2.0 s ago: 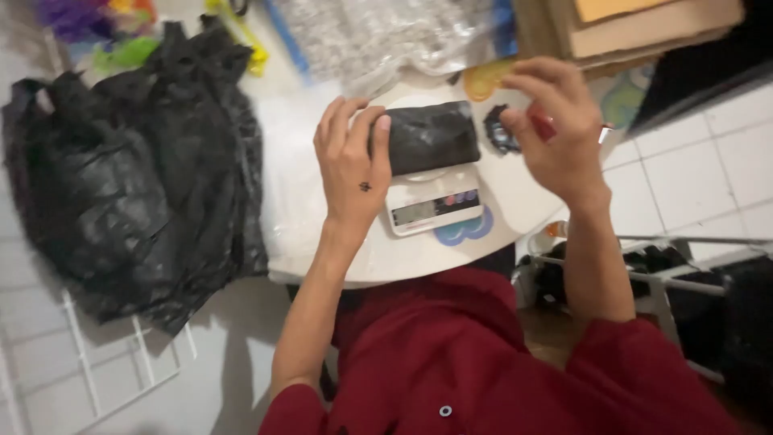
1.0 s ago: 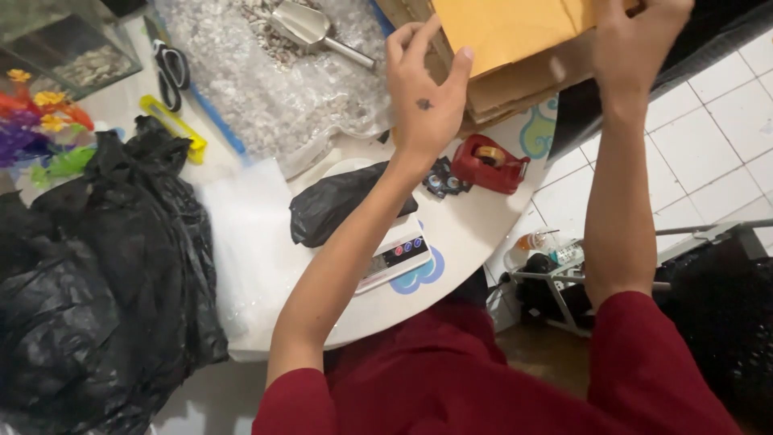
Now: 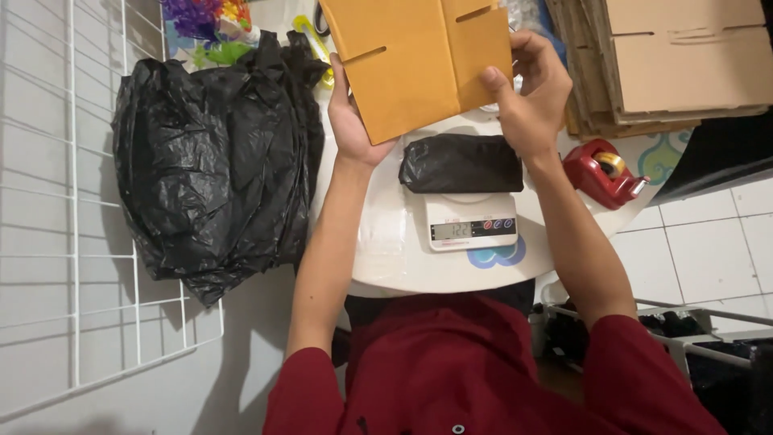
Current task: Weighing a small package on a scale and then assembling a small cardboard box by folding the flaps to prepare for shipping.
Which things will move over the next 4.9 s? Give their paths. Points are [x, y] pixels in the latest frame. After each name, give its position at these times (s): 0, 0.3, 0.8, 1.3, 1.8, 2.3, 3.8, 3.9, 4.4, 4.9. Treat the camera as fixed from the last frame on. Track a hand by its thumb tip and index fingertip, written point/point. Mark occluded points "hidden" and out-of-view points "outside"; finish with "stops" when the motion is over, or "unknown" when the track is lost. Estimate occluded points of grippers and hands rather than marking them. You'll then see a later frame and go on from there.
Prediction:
small yellow cardboard box: [417, 58] [429, 62] [449, 65] [459, 66] [452, 66] [472, 70] [412, 64] [413, 64] [418, 62] [452, 54]
left hand: [335, 56]/[384, 40] [343, 63]/[393, 42] [359, 65]/[424, 47] [368, 61]/[421, 48] [355, 64]/[419, 53] [377, 70]/[424, 65] [386, 78]/[375, 52] [389, 87]/[379, 60] [387, 95]/[370, 68] [382, 83]/[369, 62]
right hand: [486, 65]/[508, 39] [495, 66]/[522, 49] [519, 55]/[507, 38] [510, 75]/[508, 53] [514, 107]/[492, 73] [513, 96]/[498, 69] [508, 88]/[502, 104] [510, 77]/[499, 84] [510, 49]/outside [531, 65]/[448, 26]

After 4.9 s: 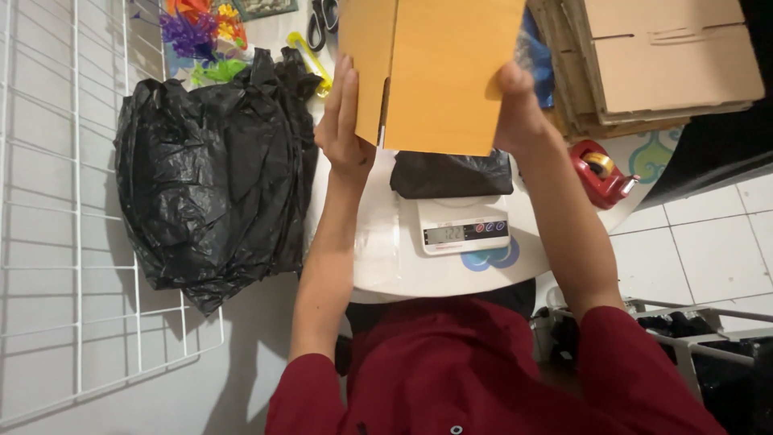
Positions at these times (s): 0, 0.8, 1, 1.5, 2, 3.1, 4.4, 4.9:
small yellow cardboard box: [429, 68] [424, 78] [443, 80] [434, 64] [397, 74] [390, 55] [399, 54] [391, 55]
left hand: [367, 97]/[352, 79] [393, 109]/[373, 93] [409, 121]/[378, 88] [365, 93]/[373, 59] [346, 81]/[284, 57] [358, 92]/[367, 73] [366, 86]/[371, 62] [390, 100]/[386, 79]
right hand: [503, 76]/[425, 42] [467, 94]/[406, 44] [487, 102]/[444, 46] [484, 103]/outside [492, 67]/[514, 46] [456, 64]/[463, 16] [442, 81]/[444, 82] [431, 88]/[437, 91]

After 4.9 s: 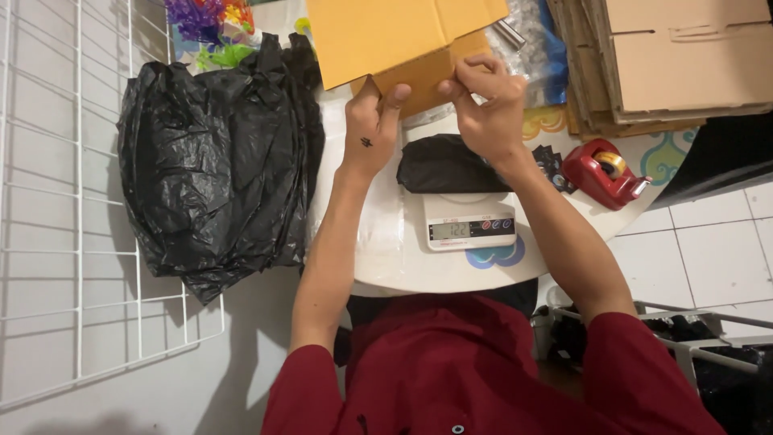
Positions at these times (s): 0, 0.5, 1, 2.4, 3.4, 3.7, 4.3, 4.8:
small yellow cardboard box: [405, 42] [410, 40] [425, 41] [420, 54] [406, 55] stops
left hand: [401, 89]/[398, 68] [394, 88]/[397, 81] [411, 104]/[390, 57] [392, 91]/[393, 62] [358, 36]/[383, 58] [346, 21]/[378, 58] [358, 11]/[370, 59] [378, 47]/[368, 6]
right hand: [443, 78]/[450, 82] [441, 81]/[443, 80] [497, 45]/[469, 30] [473, 61]/[475, 47] [439, 82]/[463, 45] [441, 79]/[459, 43] [444, 83]/[448, 46] [446, 88]/[446, 36]

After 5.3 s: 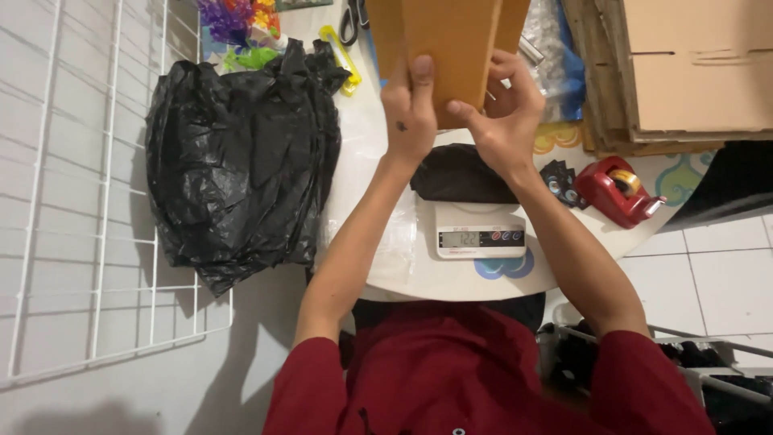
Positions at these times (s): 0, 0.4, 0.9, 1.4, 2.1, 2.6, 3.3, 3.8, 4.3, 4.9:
small yellow cardboard box: [447, 51] [456, 38] [431, 43] [439, 59] [430, 60] [438, 62] [466, 66] [463, 63] [449, 53] [434, 71]
left hand: [420, 58]/[433, 52] [439, 75]/[409, 23] [419, 69]/[386, 51] [421, 81]/[401, 60] [432, 92]/[403, 56] [450, 102]/[410, 60] [476, 134]/[428, 82] [474, 127]/[429, 78] [469, 103]/[410, 50] [432, 114]/[387, 50]
right hand: [452, 101]/[487, 87] [454, 86]/[485, 66] [505, 65]/[578, 23] [475, 81]/[496, 24] [463, 81]/[464, 41] [473, 65]/[477, 49] [509, 57]/[531, 58] [506, 61]/[522, 51] [480, 66]/[496, 68] [541, 165]/[517, 46]

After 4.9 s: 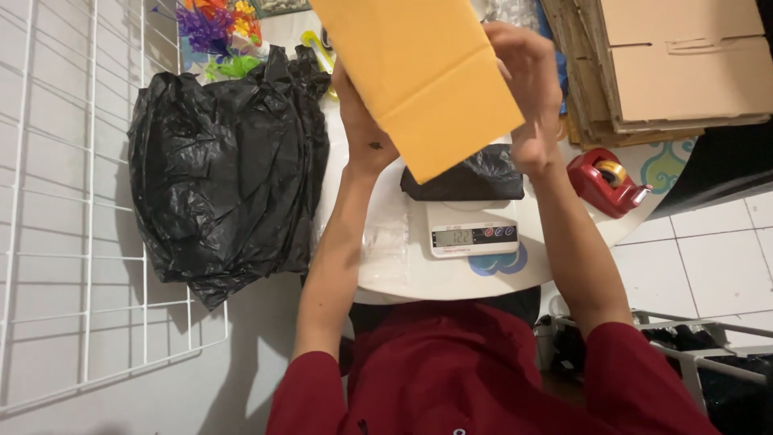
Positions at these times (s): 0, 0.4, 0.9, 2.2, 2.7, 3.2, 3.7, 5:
small yellow cardboard box: [417, 73] [414, 55] [404, 61] [468, 79] [462, 68] [454, 65] [454, 63] [471, 69]
left hand: [418, 116]/[369, 54] [429, 114]/[358, 51] [439, 121]/[361, 51] [443, 110]/[444, 105] [458, 124]/[429, 78] [442, 104]/[434, 82] [449, 101]/[410, 41] [457, 110]/[407, 38]
right hand: [528, 162]/[498, 45] [470, 95]/[486, 37] [472, 71]/[476, 57] [548, 56]/[505, 64] [551, 36]/outside [478, 71]/[486, 43] [477, 66]/[485, 39] [499, 84]/[475, 70]

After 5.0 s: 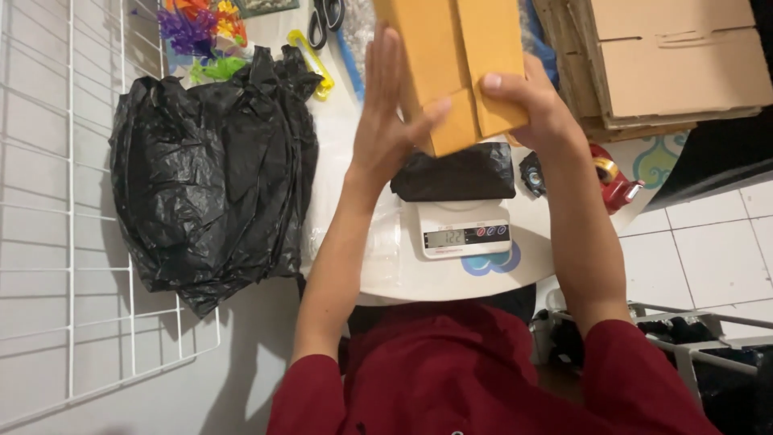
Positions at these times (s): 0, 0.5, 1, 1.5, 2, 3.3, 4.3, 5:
small yellow cardboard box: [457, 66] [427, 67] [437, 66] [471, 76] [459, 79] [334, 159] [330, 156] [325, 158]
left hand: [444, 109]/[391, 36] [454, 124]/[386, 38] [452, 122]/[364, 20] [182, 205]/[179, 178] [380, 223]/[354, 193] [324, 221]/[312, 199] [333, 193]/[320, 167] [318, 207]/[295, 187]
right hand: [485, 83]/[461, 67] [453, 100]/[453, 22] [453, 88]/[448, 51] [499, 63]/[494, 29] [507, 58]/[479, 35] [374, 176]/[378, 126] [332, 186]/[338, 143] [339, 163]/[351, 119]

